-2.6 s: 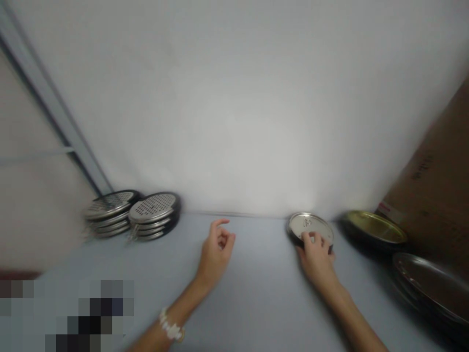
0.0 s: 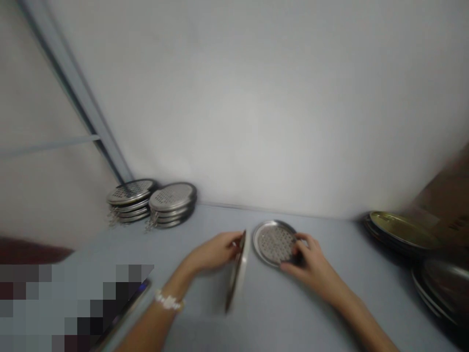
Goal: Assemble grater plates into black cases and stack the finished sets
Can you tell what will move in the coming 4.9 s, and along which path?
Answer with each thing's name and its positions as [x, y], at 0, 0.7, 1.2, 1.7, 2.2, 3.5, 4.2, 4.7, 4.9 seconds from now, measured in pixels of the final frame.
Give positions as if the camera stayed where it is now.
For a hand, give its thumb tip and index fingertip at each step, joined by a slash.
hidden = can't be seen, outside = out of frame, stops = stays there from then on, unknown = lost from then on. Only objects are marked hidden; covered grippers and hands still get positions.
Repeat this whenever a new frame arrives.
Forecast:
solid round metal lid: [236, 271] [276, 312] stops
round metal grater plate: [276, 243] [276, 243] [276, 243] [276, 241] [273, 239] [271, 305] [276, 315] stops
left hand: [243, 252]/[248, 251] [258, 251]/[262, 253] [263, 251]/[266, 246] [266, 241]/[265, 250] [260, 239]/[259, 249] [250, 278]/[245, 287] [256, 306]/[246, 305] [262, 310]/[264, 286] [264, 305]/[266, 288]
right hand: [284, 264]/[293, 257] [290, 249]/[289, 245] [290, 248]/[291, 241] [287, 250]/[288, 240] [286, 250]/[290, 234] [307, 236]/[303, 235] stops

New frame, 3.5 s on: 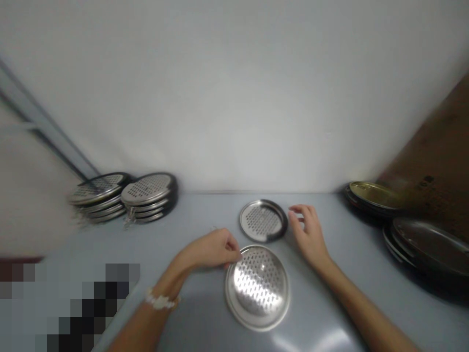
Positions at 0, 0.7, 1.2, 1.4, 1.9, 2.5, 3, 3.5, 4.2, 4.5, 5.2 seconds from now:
round metal grater plate: [259, 282] [262, 291] [263, 292] [263, 293] [261, 301] [261, 301] [261, 301] [261, 301] hidden hidden hidden
round perforated metal grater plate: [262, 221] [262, 221] [262, 221] [262, 221] [262, 221] [260, 223] [259, 205] [271, 267] [263, 292] stops
black round plastic case: [274, 223] [274, 223] [274, 223] [274, 223] [274, 223] [278, 216] [284, 219] stops
left hand: [239, 259]/[235, 268] [246, 284]/[237, 284] [252, 286]/[254, 264] [254, 281]/[255, 266] [245, 242]/[247, 243] [240, 232]/[244, 232] [240, 213]/[236, 211] [256, 236]/[260, 235] [256, 245]/[258, 253] [254, 249]/[259, 245] [255, 256]/[258, 254]
right hand: [292, 213]/[288, 212] [291, 213]/[288, 213] [290, 214]/[287, 214] [290, 214]/[286, 214] [278, 224]/[278, 222] [284, 219]/[285, 221] [296, 211]/[295, 207] [285, 302]/[303, 248] [273, 332]/[287, 289] [273, 331]/[282, 295] [271, 332]/[278, 295]

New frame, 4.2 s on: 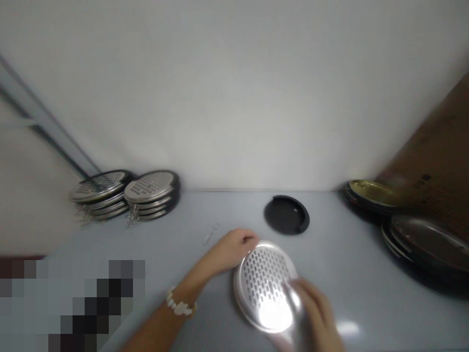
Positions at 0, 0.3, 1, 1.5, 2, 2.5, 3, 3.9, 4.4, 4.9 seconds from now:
solid round metal lid: [265, 291] [265, 291] [265, 291] [265, 291] [260, 286] [260, 264] [264, 229] [270, 230] [267, 231] [267, 232]
round perforated metal grater plate: [267, 286] [267, 285] [267, 286] [267, 285] [262, 282] [261, 258] [265, 224] stops
left hand: [259, 241]/[261, 249] [257, 245]/[262, 242] [258, 252]/[261, 250] [259, 253]/[259, 250] [256, 246]/[253, 249] [252, 227]/[252, 227] [250, 218]/[244, 216] [256, 220]/[249, 217] stops
right hand: [277, 324]/[291, 283] [277, 323]/[285, 289] [274, 324]/[281, 289] [273, 328]/[279, 288] [273, 317]/[275, 285] [296, 206]/[295, 199] [290, 207]/[286, 202] [288, 203]/[286, 201] [284, 207]/[284, 203] [284, 206]/[284, 202]

